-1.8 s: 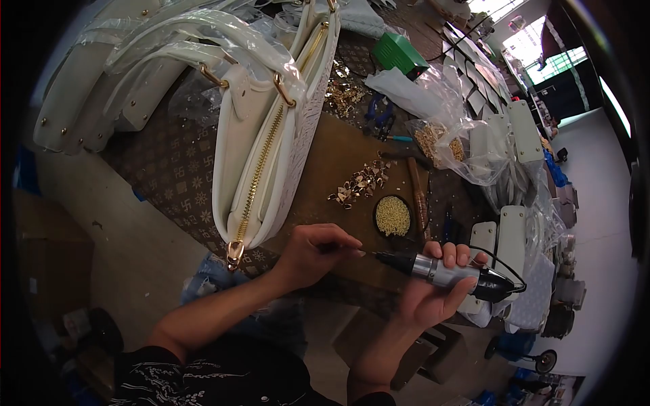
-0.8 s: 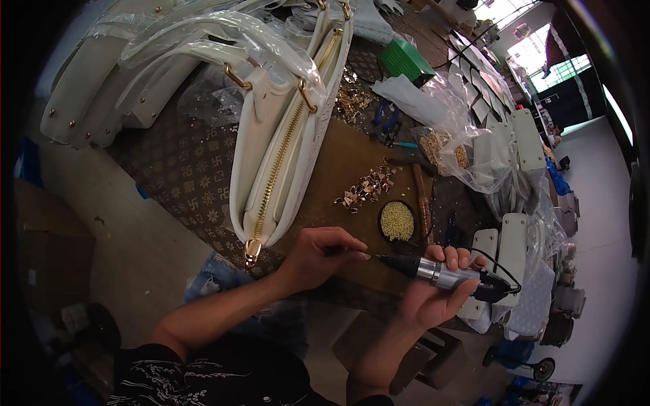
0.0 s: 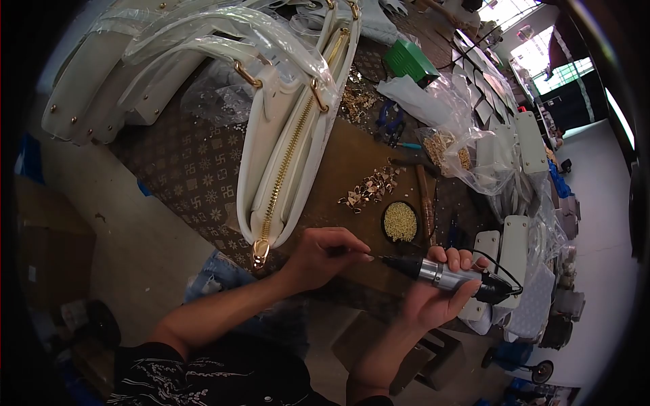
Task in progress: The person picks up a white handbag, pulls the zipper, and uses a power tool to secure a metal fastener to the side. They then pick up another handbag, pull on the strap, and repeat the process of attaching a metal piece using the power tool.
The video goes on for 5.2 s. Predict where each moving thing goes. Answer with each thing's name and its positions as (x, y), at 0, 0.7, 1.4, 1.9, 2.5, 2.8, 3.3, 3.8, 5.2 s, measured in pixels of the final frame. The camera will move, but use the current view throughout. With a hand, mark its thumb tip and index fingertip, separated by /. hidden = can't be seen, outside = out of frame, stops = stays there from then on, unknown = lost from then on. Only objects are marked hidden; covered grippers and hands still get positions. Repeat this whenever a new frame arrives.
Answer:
silver and black electric screwdriver: (449, 277) (456, 288) outside outside hidden hidden outside outside outside
white patterned handbag with gold zipper: (292, 144) (292, 144) (298, 104) (304, 99) (301, 101) (301, 102) (287, 100) (280, 109) (271, 121)
gold metal zipper end cap: (260, 252) (260, 252) (295, 191) hidden hidden hidden hidden hidden hidden
left hand: (364, 260)/(365, 252) (357, 275)/(360, 242) (273, 227)/(298, 181) (279, 219)/(305, 179) (279, 220)/(303, 182) (280, 221)/(304, 184) (273, 222)/(299, 193) (279, 222)/(303, 189) (273, 226)/(289, 194)
right hand: (481, 288)/(486, 262) (489, 302)/(497, 270) unknown

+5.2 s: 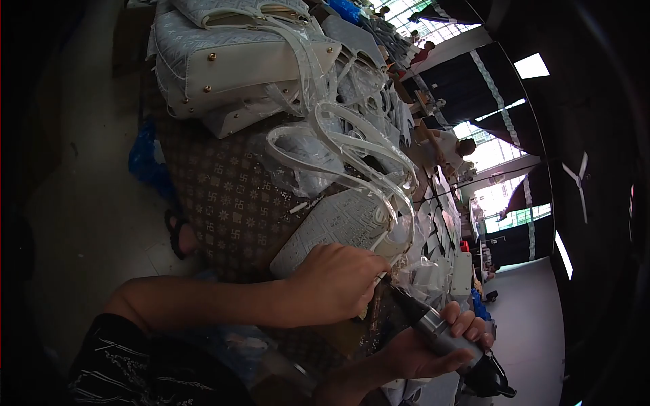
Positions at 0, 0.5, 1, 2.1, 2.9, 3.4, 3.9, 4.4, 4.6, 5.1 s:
silver and black electric screwdriver: (447, 338) (454, 320) (449, 316) (445, 323) (442, 321) stops
white patterned handbag with gold zipper: (350, 225) (350, 225) (351, 224) (372, 225) (370, 219) (366, 217) (362, 213) (350, 210) stops
left hand: (368, 285)/(377, 274) (368, 284)/(376, 267) (367, 281)/(372, 269) (381, 278)/(376, 279) (368, 274)/(373, 275) (368, 277)/(379, 270) (369, 271)/(377, 269) (360, 270)/(369, 270) stops
right hand: (467, 359)/(483, 339) (484, 332)/(489, 315) (481, 325)/(482, 307) (477, 334)/(478, 317) (475, 331)/(476, 316) (474, 330)/(475, 315) (475, 328)/(473, 313) (475, 325)/(466, 314) stops

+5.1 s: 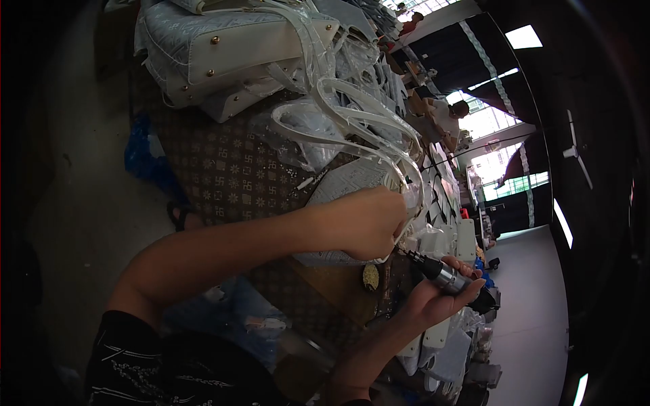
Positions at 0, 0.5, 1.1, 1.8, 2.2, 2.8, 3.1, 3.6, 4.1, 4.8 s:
silver and black electric screwdriver: (452, 281) (451, 281) (449, 286) (471, 304) (474, 304) (473, 308) (469, 312) (467, 313) (470, 315) (465, 325)
white patterned handbag with gold zipper: (364, 181) (368, 178) (380, 191) (374, 191) (372, 191) (373, 193) (375, 193) (375, 192) (377, 194) (374, 190)
left hand: (378, 238)/(382, 239) (382, 237)/(386, 236) (388, 245)/(394, 242) (382, 257)/(391, 237) (382, 252)/(388, 238) stops
right hand: (484, 286)/(478, 274) (481, 287)/(476, 274) (476, 294)/(475, 279) (480, 317)/(493, 288) (481, 324)/(497, 287) (489, 348)/(508, 286) (486, 355)/(501, 302) (485, 356)/(494, 310) (488, 355)/(497, 309) (482, 363)/(496, 324)

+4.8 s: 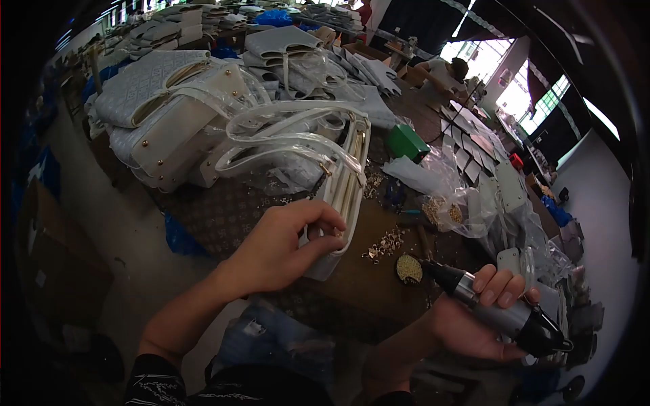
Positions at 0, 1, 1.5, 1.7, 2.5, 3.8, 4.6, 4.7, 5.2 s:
silver and black electric screwdriver: (490, 304) (441, 305) (434, 306) (433, 306) (433, 303) (433, 301) stops
white patterned handbag with gold zipper: (342, 183) (341, 200) stops
gold metal zipper end cap: (339, 233) (376, 288) (379, 278) (376, 274) (373, 269) (387, 207) hidden hidden hidden
left hand: (335, 245)/(338, 232) (376, 293)/(376, 284) (376, 277)/(378, 277) (374, 271)/(376, 276) (369, 262)/(372, 273) (387, 201)/(385, 208) (363, 263)/(368, 249) (363, 261)/(367, 247) (359, 254)/(365, 244)
right hand: (529, 353)/(536, 290) (466, 318)/(456, 291) (459, 319)/(448, 293) (459, 317)/(447, 291) (459, 314)/(446, 291) (459, 311)/(445, 289) (443, 301)/(443, 296) (438, 299)/(441, 298) (435, 294)/(439, 302)

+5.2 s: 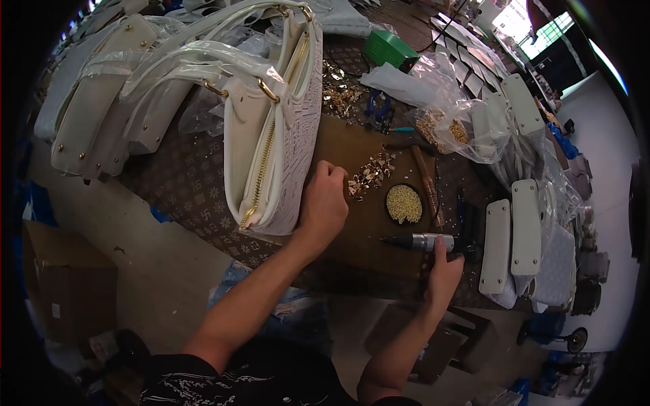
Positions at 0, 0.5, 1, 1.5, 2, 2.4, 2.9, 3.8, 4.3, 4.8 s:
white patterned handbag with gold zipper: (274, 132) (274, 132) (274, 132) (274, 132) (274, 132) (274, 132) (280, 101) (268, 96) (275, 100) (282, 99)
gold metal zipper end cap: hidden hidden (360, 245) (350, 259) (340, 247) (260, 216) (279, 192) (272, 181) (293, 172) (318, 161)
left hand: (335, 192)/(342, 178) (334, 206)/(338, 201) (355, 247)/(360, 245) (339, 256)/(350, 271) (242, 261)/(234, 249) (236, 223)/(240, 202) (240, 212)/(247, 200) (226, 200)/(230, 194) (236, 205)/(239, 202) (259, 211)/(260, 198)
right hand: (439, 238)/(444, 245) (434, 254)/(450, 249) (375, 272)/(393, 252) (341, 265)/(346, 249) (307, 239)/(305, 213) (274, 223)/(270, 210) (281, 200)/(285, 193) (272, 197)/(271, 177) (269, 188)/(276, 183) (280, 184)/(284, 185)

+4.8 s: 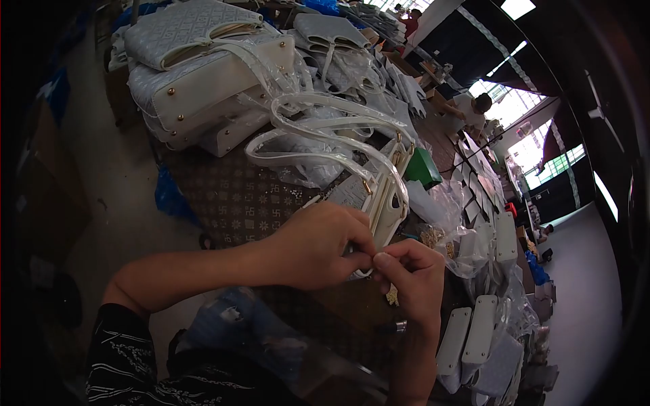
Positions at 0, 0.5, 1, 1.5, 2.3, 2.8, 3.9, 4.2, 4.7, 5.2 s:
white patterned handbag with gold zipper: (376, 198) (373, 196) (364, 196) stops
gold metal zipper end cap: (402, 251) (417, 251) (384, 249) (384, 249) (384, 248) (386, 249) (382, 251) hidden hidden hidden
right hand: (379, 255)/(377, 256) (419, 250)/(411, 236) (389, 255)/(385, 245) (386, 255)/(379, 243) (392, 247)/(388, 239) (392, 250)/(387, 244) (388, 258)/(388, 249) (385, 262)/(384, 252) (390, 253)/(392, 249) (402, 255)/(396, 248)

